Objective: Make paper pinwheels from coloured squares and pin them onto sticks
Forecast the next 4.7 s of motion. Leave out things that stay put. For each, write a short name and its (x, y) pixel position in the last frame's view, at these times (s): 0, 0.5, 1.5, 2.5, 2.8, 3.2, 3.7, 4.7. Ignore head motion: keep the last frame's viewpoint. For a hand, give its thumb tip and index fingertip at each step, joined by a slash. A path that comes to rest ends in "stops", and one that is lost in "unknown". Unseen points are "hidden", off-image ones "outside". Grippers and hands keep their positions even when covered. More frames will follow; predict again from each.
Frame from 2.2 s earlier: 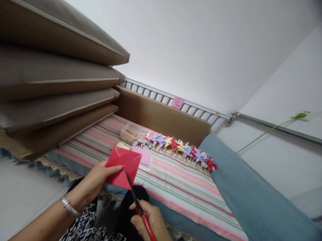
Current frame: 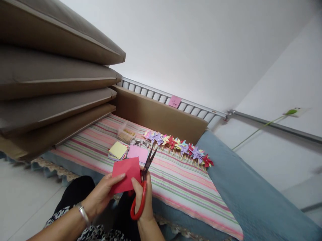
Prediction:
red paper square (pinwheel): (126, 175) (116, 167) (118, 170) (122, 184) (127, 188) (127, 175) (117, 169) (121, 171)
red-handled scissors: (143, 181) (136, 209) (137, 210) (159, 198) (147, 183) (147, 179) (140, 213) (140, 213)
left hand: (127, 175)/(129, 174) (117, 166)/(118, 165) (120, 169)/(122, 167) (123, 183)/(125, 181) (128, 185)/(131, 185) (129, 175)/(131, 174) (119, 168)/(121, 167) (124, 172)/(126, 170)
right hand: (134, 177)/(139, 165) (127, 217)/(126, 212) (127, 215)/(126, 214) (148, 199)/(149, 183) (139, 185)/(139, 171) (138, 177)/(142, 168) (131, 217)/(130, 216) (129, 219)/(128, 218)

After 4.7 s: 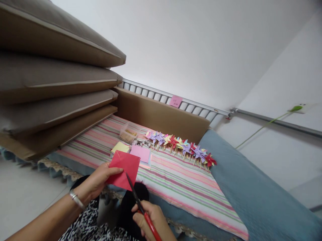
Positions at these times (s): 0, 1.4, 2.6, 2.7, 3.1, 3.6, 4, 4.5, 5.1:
red paper square (pinwheel): (124, 169) (132, 187) (123, 169) (123, 169) (125, 171) (125, 171) (125, 172) (116, 172) (111, 167)
red-handled scissors: (142, 210) (154, 183) (146, 214) (146, 214) (146, 213) (145, 212) (146, 212) (150, 207) (150, 164)
left hand: (126, 170)/(128, 168) (133, 184)/(135, 183) (125, 169)/(126, 168) (126, 169)/(126, 169) (127, 170)/(128, 170) (127, 170)/(129, 169) (128, 170)/(130, 169) (119, 170)/(120, 171) (112, 165)/(114, 166)
right hand: (131, 215)/(131, 214) (143, 184)/(145, 170) (134, 219)/(134, 215) (135, 219)/(134, 215) (136, 220)/(134, 215) (135, 219)/(134, 214) (136, 219)/(134, 214) (153, 218)/(143, 204) (151, 167)/(150, 161)

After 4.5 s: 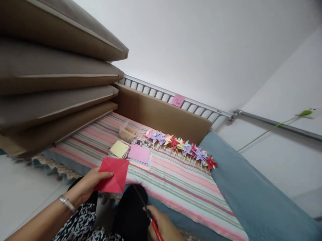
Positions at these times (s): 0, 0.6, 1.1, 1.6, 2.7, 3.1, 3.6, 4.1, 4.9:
red paper square (pinwheel): (113, 175) (107, 169) (118, 171) (115, 176) (116, 179) (116, 182) (121, 178) (126, 168) (116, 171)
red-handled scissors: (149, 216) (149, 167) (151, 169) stops
left hand: (116, 173)/(118, 174) (109, 167)/(111, 168) (119, 170)/(121, 170) (116, 175)/(120, 173) (118, 177)/(119, 178) (118, 178)/(118, 180) (119, 180)/(122, 182) (104, 167)/(111, 170) (117, 170)/(117, 169)
right hand: (151, 226)/(142, 211) (150, 168)/(150, 162) (134, 160)/(128, 164) (122, 171)/(121, 168) (135, 170)/(135, 160) (131, 166)/(130, 157) (126, 176)/(121, 170) (136, 177)/(129, 173) (122, 186)/(117, 185)

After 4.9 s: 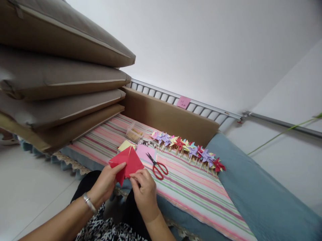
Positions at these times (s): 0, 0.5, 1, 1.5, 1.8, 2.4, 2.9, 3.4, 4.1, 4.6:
red paper square (pinwheel): (127, 165) (129, 167) (129, 167) (132, 172) (133, 173) (128, 168) (131, 171) (132, 172) (133, 172) (142, 186)
left hand: (128, 163)/(128, 162) (131, 167)/(131, 169) (133, 169)/(134, 168) (134, 171)/(134, 170) (135, 173)/(135, 172) (128, 167)/(128, 167) (132, 172)/(133, 171) (135, 173)/(135, 172) (135, 172)/(136, 171) (140, 186)/(142, 187)
right hand: (132, 177)/(128, 177) (132, 174)/(131, 179) (133, 172)/(132, 177) (137, 170)/(136, 166) (134, 171)/(133, 165) (144, 184)/(138, 173) (138, 179)/(133, 179) (136, 174)/(135, 179) (138, 175)/(138, 177) (142, 185)/(141, 166)

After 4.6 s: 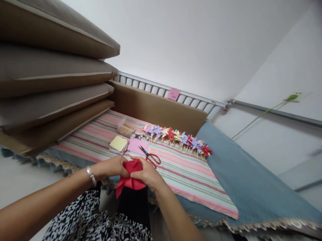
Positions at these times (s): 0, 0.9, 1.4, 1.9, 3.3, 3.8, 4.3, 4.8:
red paper square (pinwheel): (130, 177) (135, 167) (136, 166) (135, 166) (137, 166) (132, 164) (136, 172) (135, 165)
left hand: (128, 177)/(130, 178) (136, 167)/(135, 168) (135, 164)/(135, 165) (137, 167)/(134, 169) (138, 168)/(138, 167) (133, 165)/(131, 166) (133, 172)/(131, 171) (133, 163)/(133, 158)
right hand: (130, 176)/(130, 158) (135, 166)/(140, 153) (146, 178)/(139, 173) (137, 171)/(135, 171) (137, 166)/(137, 167) (140, 167)/(142, 160) (138, 174)/(136, 154) (135, 167)/(138, 150)

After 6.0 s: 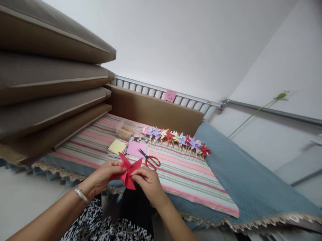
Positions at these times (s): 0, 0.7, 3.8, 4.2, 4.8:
red paper square (pinwheel): (129, 171) (130, 171) (103, 136) stops
left hand: (130, 169)/(127, 172) (132, 170)/(130, 173) (104, 137)/(103, 132) stops

